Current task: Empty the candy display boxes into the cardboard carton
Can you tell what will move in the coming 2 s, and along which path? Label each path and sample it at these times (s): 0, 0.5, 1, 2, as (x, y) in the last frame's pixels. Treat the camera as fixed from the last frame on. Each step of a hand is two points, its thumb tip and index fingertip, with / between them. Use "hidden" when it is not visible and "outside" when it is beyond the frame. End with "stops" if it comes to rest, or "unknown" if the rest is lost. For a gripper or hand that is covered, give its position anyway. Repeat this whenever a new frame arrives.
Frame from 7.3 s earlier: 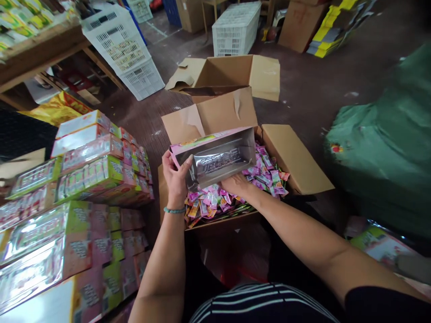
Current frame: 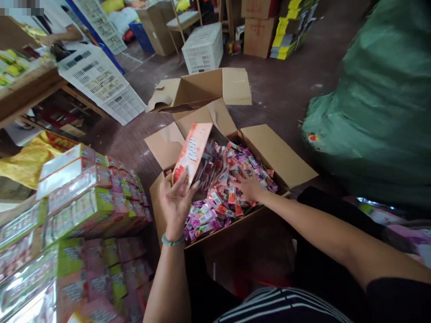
orange pomegranate candy display box: (195, 156) (181, 159) (175, 170) (149, 172)
left hand: (197, 183)/(186, 173) (184, 190)/(173, 178) (179, 200)/(170, 189) (150, 192)/(135, 186)
right hand: (239, 197)/(228, 183) (244, 186)/(235, 176) (235, 185)/(224, 179) (230, 153)/(233, 147)

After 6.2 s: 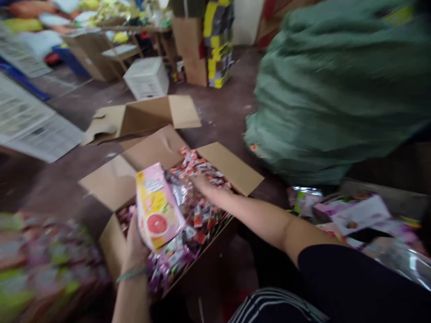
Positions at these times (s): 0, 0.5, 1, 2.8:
pink and yellow grapefruit candy display box: (159, 206) (148, 216) (131, 207) (430, 202)
left hand: (137, 207)/(151, 200) (114, 226)/(133, 212) (113, 228)/(133, 203) (156, 244)/(154, 245)

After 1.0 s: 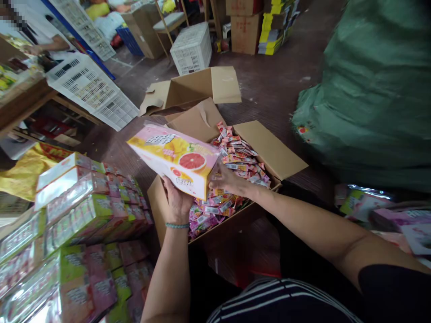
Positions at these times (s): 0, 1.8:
pink and yellow grapefruit candy display box: (175, 159) outside
left hand: (161, 174)/(175, 159) (190, 194)/(189, 194)
right hand: (207, 187)/(203, 156) outside

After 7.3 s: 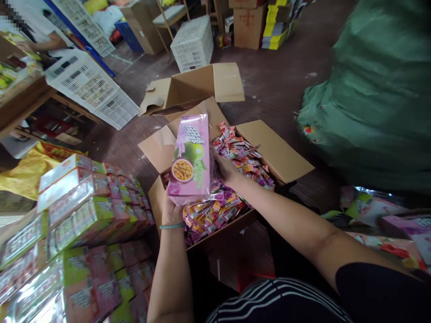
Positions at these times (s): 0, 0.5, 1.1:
purple passion fruit candy display box: (191, 159) (171, 162) (183, 170)
left hand: (173, 178)/(174, 173) (158, 180)/(164, 172) (175, 192)/(155, 180)
right hand: (207, 145)/(208, 161) (201, 153)/(210, 163) (201, 157)/(204, 163)

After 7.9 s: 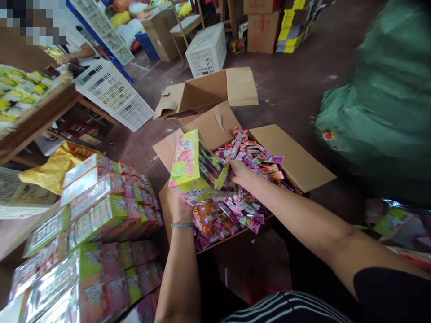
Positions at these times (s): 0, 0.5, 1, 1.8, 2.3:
green lime candy display box: (194, 166) (194, 165) (190, 154) (197, 169) (200, 181)
right hand: (219, 157)/(221, 157) (221, 153)/(222, 154) (222, 151)/(225, 151) (211, 153)/(211, 160) unknown

